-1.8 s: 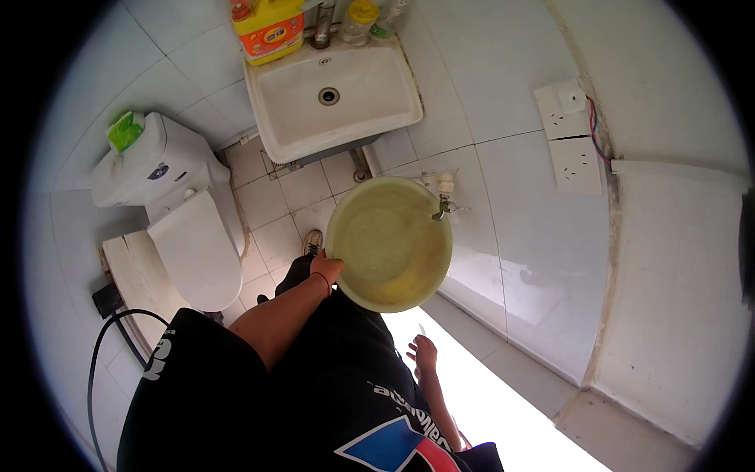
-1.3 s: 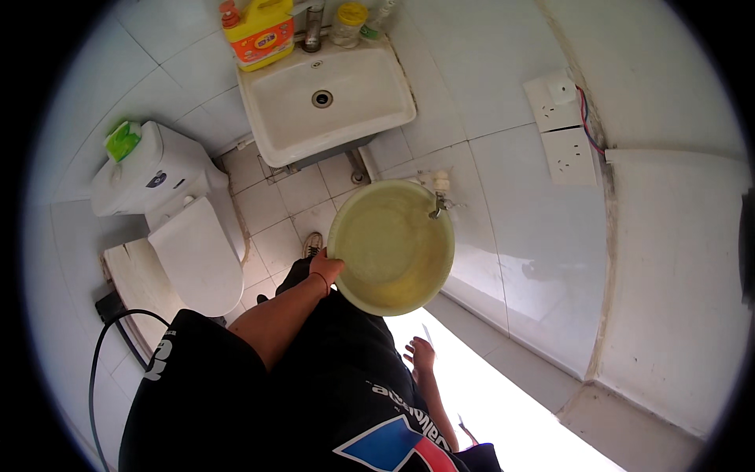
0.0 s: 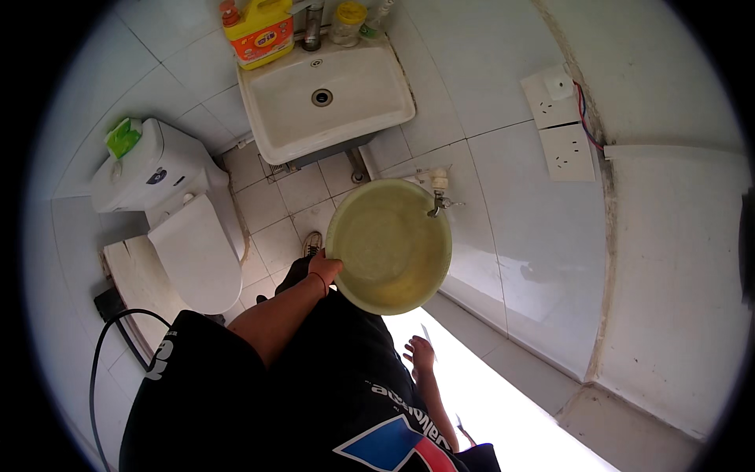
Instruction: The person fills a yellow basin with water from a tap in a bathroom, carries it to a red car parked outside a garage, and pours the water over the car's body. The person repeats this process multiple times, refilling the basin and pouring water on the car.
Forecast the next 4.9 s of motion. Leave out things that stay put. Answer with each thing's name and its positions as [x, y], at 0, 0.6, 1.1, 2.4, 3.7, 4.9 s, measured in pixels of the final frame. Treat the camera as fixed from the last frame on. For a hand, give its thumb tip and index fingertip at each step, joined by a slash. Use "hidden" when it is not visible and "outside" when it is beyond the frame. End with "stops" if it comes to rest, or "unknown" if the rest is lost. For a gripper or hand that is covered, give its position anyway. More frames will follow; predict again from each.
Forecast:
yellow plastic basin: [388, 247] [390, 249] [390, 248] [396, 259] [402, 267] [405, 269]
small metal tap handle: [444, 203] [444, 203] [444, 203] [456, 216] stops
left hand: [340, 265]/[340, 252] [343, 265]/[342, 254] [343, 266]/[342, 254] [349, 279]/[348, 264] [354, 277]/[354, 259] [355, 283]/[355, 264]
right hand: [413, 342]/[412, 337] [416, 339]/[413, 335] [414, 341]/[412, 338] [455, 224]/[463, 212] [433, 336]/[435, 337] [469, 269]/[483, 257]

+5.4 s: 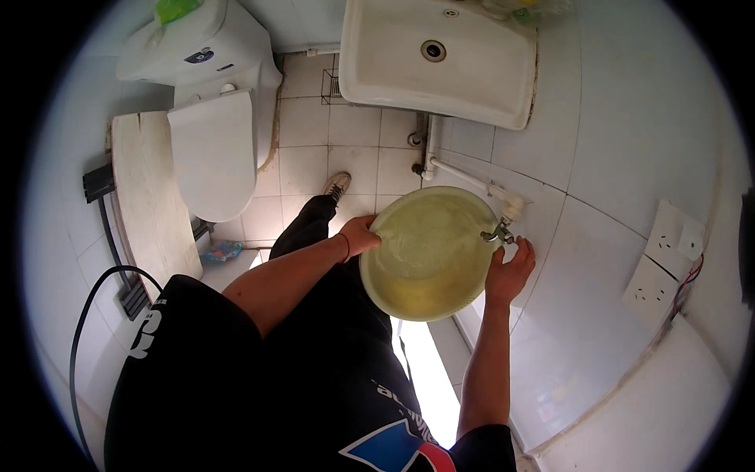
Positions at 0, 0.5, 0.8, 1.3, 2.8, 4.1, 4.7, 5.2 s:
yellow plastic basin: [429, 253] [428, 253] [424, 250] [425, 240] [375, 415] [507, 400] [559, 375] [573, 383]
left hand: [378, 242]/[386, 224] [375, 240]/[384, 223] [374, 236]/[384, 218] [375, 224]/[384, 208] [395, 405]/[396, 401] [510, 398]/[510, 394] [560, 374]/[560, 371] [580, 374]/[581, 372]
right hand: [503, 250]/[520, 238] [502, 249]/[519, 239] [502, 246]/[521, 236] [505, 235]/[523, 248] [337, 419]/[339, 413] [486, 408]/[488, 405] [540, 386]/[542, 382] [556, 390]/[557, 388]

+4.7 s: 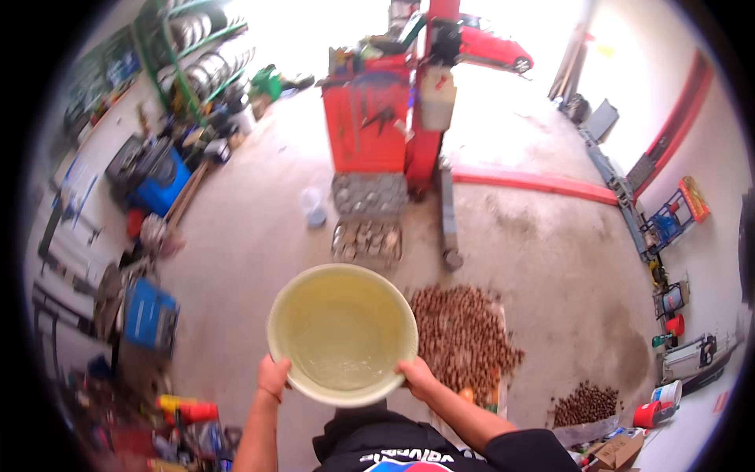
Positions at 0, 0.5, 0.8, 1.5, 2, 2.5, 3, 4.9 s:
yellow plastic basin: [342, 335] [474, 186] [510, 177] [536, 134] [515, 109] [503, 87] [504, 80] [531, 94]
left hand: [292, 370]/[294, 364] [425, 191]/[425, 189] [473, 178]/[472, 179] [514, 126]/[514, 128] [499, 103]/[497, 106] [489, 83]/[488, 84] [491, 78]/[490, 79] [523, 96]/[524, 98]
right hand: [401, 376]/[397, 366] [501, 230]/[501, 228] [541, 201]/[540, 202] [553, 155]/[552, 156] [533, 123]/[532, 125] [517, 97]/[516, 98] [516, 86]/[515, 87] [537, 90]/[538, 92]

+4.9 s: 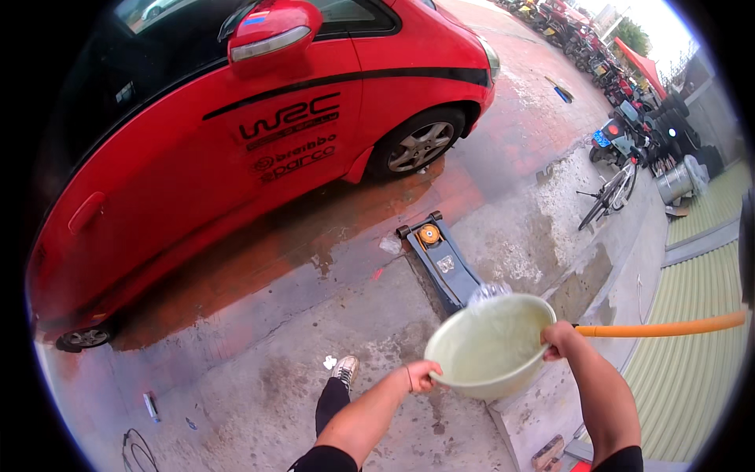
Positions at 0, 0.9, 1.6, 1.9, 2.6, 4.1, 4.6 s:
yellow plastic basin: [491, 347] [477, 375] [476, 354] [394, 446] outside hidden hidden
left hand: [441, 373]/[445, 373] [230, 449]/[234, 451] outside outside outside unknown
right hand: [533, 345]/[533, 352] [506, 411]/[499, 410] [525, 330]/[540, 320] [452, 438]/[462, 427] outside unknown

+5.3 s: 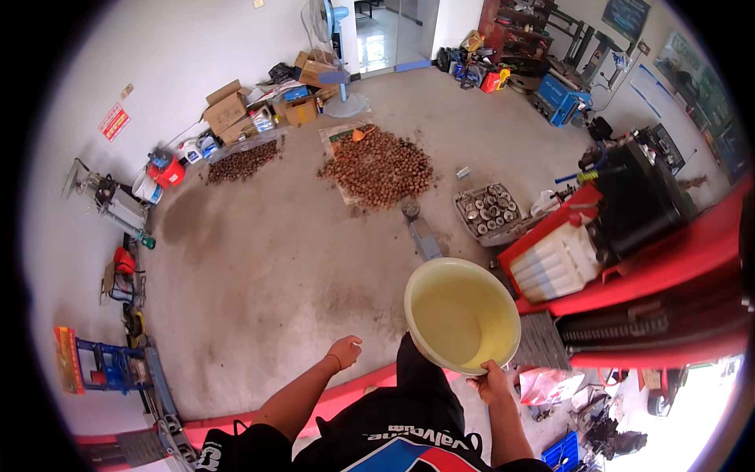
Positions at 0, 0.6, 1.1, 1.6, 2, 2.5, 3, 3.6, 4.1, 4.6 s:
yellow plastic basin: [462, 316] [455, 131] [480, 107] [400, 48] [382, 46] [381, 26] [416, 13] [457, 12] [494, 23] [499, 23]
left hand: [352, 352]/[354, 347] [342, 231]/[342, 233] [425, 113]/[427, 117] [390, 61]/[391, 65] [378, 52]/[376, 56] [376, 30]/[375, 33] [402, 13]/[404, 16] [446, 8]/[446, 12] [485, 19]/[485, 23] [492, 17]/[492, 21]
right hand: [481, 366]/[475, 362] [475, 168]/[471, 168] [495, 117]/[493, 119] [427, 51]/[428, 55] [391, 24]/[394, 24] [432, 48]/[432, 52] [435, 36]/[436, 39] [461, 29]/[461, 32] [508, 18]/[510, 21] [514, 31]/[516, 32]

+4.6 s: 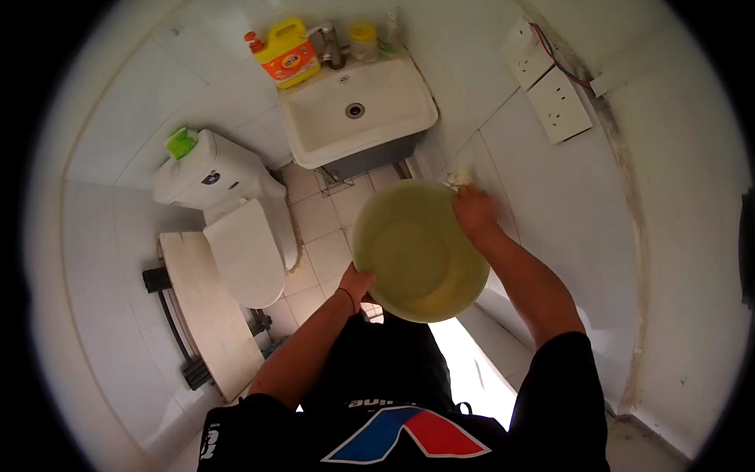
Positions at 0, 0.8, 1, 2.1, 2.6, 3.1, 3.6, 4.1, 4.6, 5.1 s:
yellow plastic basin: [420, 250] [433, 246] [433, 243] [422, 222] [423, 222] [426, 227] [422, 224] [423, 221] [443, 243] [419, 243]
left hand: [377, 272]/[371, 261] [381, 249]/[386, 240] [383, 240]/[388, 233] [303, 270]/[304, 264] [304, 274]/[302, 267] [295, 280]/[293, 270] [296, 282]/[293, 272] [296, 278]/[289, 266] [398, 258]/[383, 258] [380, 277]/[382, 264]
right hand: [457, 205]/[462, 199] [485, 301]/[489, 305] [456, 302]/[449, 302] [421, 274]/[423, 265] [422, 274]/[424, 265] [425, 277]/[426, 268] [425, 276]/[424, 269] [427, 273]/[428, 265] [444, 296]/[442, 276] [437, 298]/[432, 295]

